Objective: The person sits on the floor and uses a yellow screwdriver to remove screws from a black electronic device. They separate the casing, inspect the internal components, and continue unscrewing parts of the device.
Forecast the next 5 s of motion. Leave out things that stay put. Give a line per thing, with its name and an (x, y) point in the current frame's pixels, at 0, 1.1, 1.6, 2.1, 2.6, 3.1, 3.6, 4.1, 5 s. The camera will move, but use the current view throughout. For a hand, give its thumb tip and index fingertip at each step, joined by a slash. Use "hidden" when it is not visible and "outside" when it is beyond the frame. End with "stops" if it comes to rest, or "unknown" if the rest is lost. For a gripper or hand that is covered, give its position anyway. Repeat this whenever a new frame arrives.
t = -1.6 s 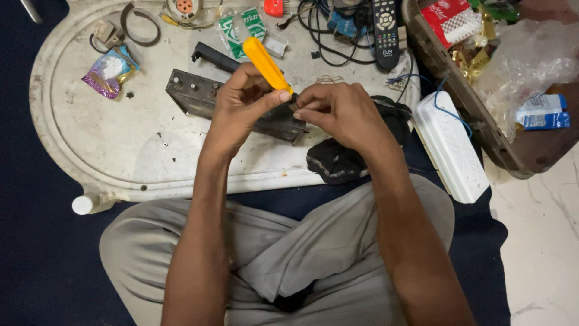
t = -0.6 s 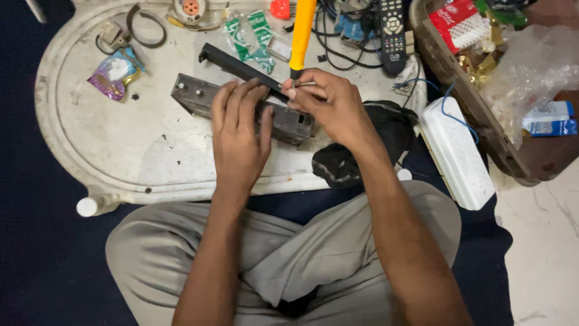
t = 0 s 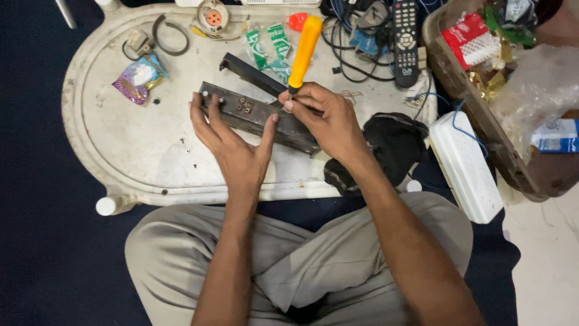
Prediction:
yellow-handled screwdriver: (301, 65) (287, 67) (288, 69) (290, 74) (280, 80) (271, 82) (270, 74) (280, 85) (269, 83)
black metal set-top box: (261, 120) (306, 135) (306, 136) (306, 136) (305, 134) stops
left hand: (274, 117)/(213, 95) (272, 138)/(253, 124) (270, 138)/(235, 130) (264, 142)/(233, 130) (265, 139)/(232, 126) (274, 94)/(262, 63) (271, 89)/(261, 57) (286, 95)/(271, 69) (275, 92)/(262, 68)
right hand: (288, 106)/(286, 98) (272, 110)/(269, 101) (273, 111)/(273, 103) (274, 112)/(274, 104) (270, 114)/(272, 103) (271, 116)/(269, 96) (271, 130)/(275, 90) (271, 141)/(268, 98) (267, 139)/(270, 101)

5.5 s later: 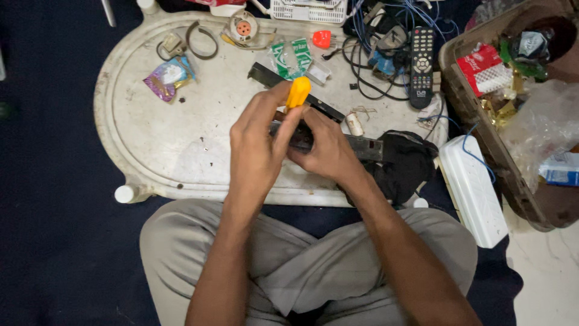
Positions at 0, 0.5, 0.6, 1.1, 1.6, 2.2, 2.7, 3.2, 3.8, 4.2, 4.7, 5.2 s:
yellow-handled screwdriver: (296, 99) (285, 97) (286, 98) (295, 106) (285, 102) (285, 103) (285, 103) (288, 102) (284, 98) (294, 97) stops
left hand: (300, 108)/(290, 84) (286, 110)/(280, 82) (286, 112)/(280, 84) (298, 115)/(286, 92) (303, 105)/(276, 100) (301, 104)/(276, 96) (302, 105)/(267, 88) (306, 105)/(282, 77) (292, 103)/(280, 74) (294, 107)/(291, 68) (295, 110)/(290, 81) (309, 94)/(294, 67)
right hand: (285, 148)/(291, 111) (284, 148)/(288, 115) (285, 147)/(289, 114) (285, 147)/(290, 117) (282, 146)/(289, 110) (284, 146)/(288, 113) (291, 133)/(288, 115) (293, 132)/(289, 117) (300, 126)/(291, 114) (297, 128)/(292, 118) (294, 130)/(291, 114) (290, 129)/(290, 117)

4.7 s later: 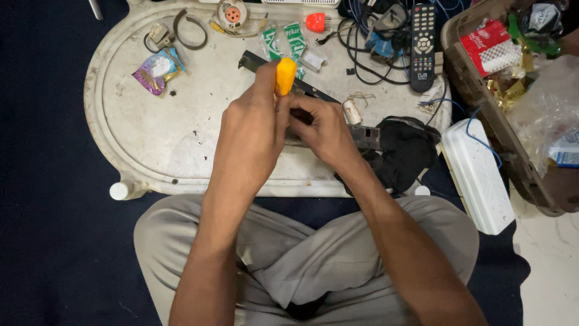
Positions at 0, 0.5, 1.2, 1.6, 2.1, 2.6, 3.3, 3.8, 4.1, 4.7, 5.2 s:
yellow-handled screwdriver: (284, 83) (279, 80) (285, 80) (281, 77) (281, 71) (278, 71) (278, 68) (282, 74) (276, 76) (281, 74) (281, 75)
left hand: (283, 97)/(276, 66) (295, 79)/(277, 50) (291, 90)/(286, 43) (294, 78)/(292, 48) (284, 77)/(288, 43) (291, 71)/(283, 49) (287, 69)/(285, 51) (291, 73)/(285, 48) (290, 77)/(272, 60) (301, 77)/(277, 43) (295, 77)/(283, 50)

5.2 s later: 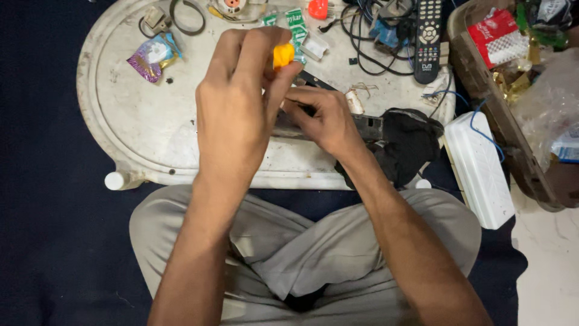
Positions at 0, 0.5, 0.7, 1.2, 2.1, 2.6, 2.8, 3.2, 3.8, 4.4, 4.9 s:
yellow-handled screwdriver: (282, 61) (290, 62) (281, 59) (291, 62) (276, 47) (283, 54) (279, 56) (281, 53) (282, 53) (295, 42) (280, 50)
left hand: (297, 63)/(284, 33) (305, 63)/(298, 29) (301, 60)/(289, 36) (290, 63)/(301, 40) (291, 53)/(276, 23) (291, 62)/(287, 30) (303, 49)/(282, 28) (302, 46)/(270, 35) (302, 54)/(280, 27) (294, 58)/(291, 13) (296, 49)/(267, 18)

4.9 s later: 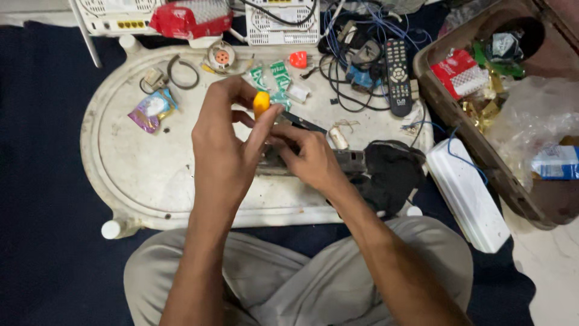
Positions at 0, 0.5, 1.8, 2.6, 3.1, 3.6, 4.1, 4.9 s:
yellow-handled screwdriver: (262, 110) (240, 105) (254, 172) (255, 167) (228, 194) (221, 195) (216, 185) (222, 115)
black metal set-top box: (305, 161) (307, 157) (316, 152) (314, 147) (309, 147) (309, 147) (306, 145) (307, 150)
left hand: (276, 108)/(249, 87) (232, 87)/(216, 62) (267, 126)/(271, 127) (262, 124)/(265, 118) (210, 154)/(214, 156) (204, 162)/(194, 174) (187, 154)/(194, 160) (217, 83)/(208, 71)
right hand: (274, 145)/(269, 133) (269, 146)/(272, 135) (281, 124)/(276, 120) (277, 123)/(270, 115) (265, 141)/(264, 121) (265, 144)/(261, 127) (264, 155)/(260, 114) (260, 146)/(259, 136)

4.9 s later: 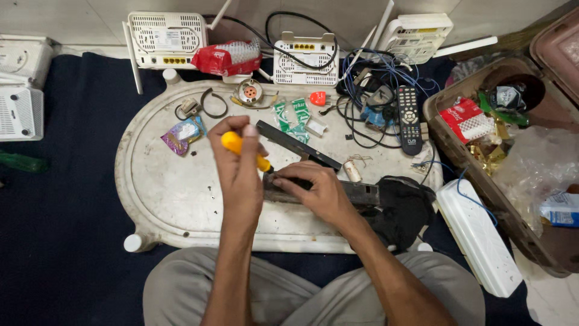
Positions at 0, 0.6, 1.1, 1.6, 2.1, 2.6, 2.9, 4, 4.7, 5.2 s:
yellow-handled screwdriver: (252, 156) (261, 153) (267, 153) (262, 154) (266, 160) (267, 157) (273, 149) (269, 155) (268, 149) (269, 148)
left hand: (250, 130)/(244, 120) (274, 158)/(257, 154) (276, 161)/(265, 151) (274, 162)/(262, 152) (279, 162)/(261, 163) (285, 156)/(260, 150) (278, 155)/(266, 130) (276, 158)/(275, 131) (274, 150)/(270, 125) (280, 147)/(273, 131)

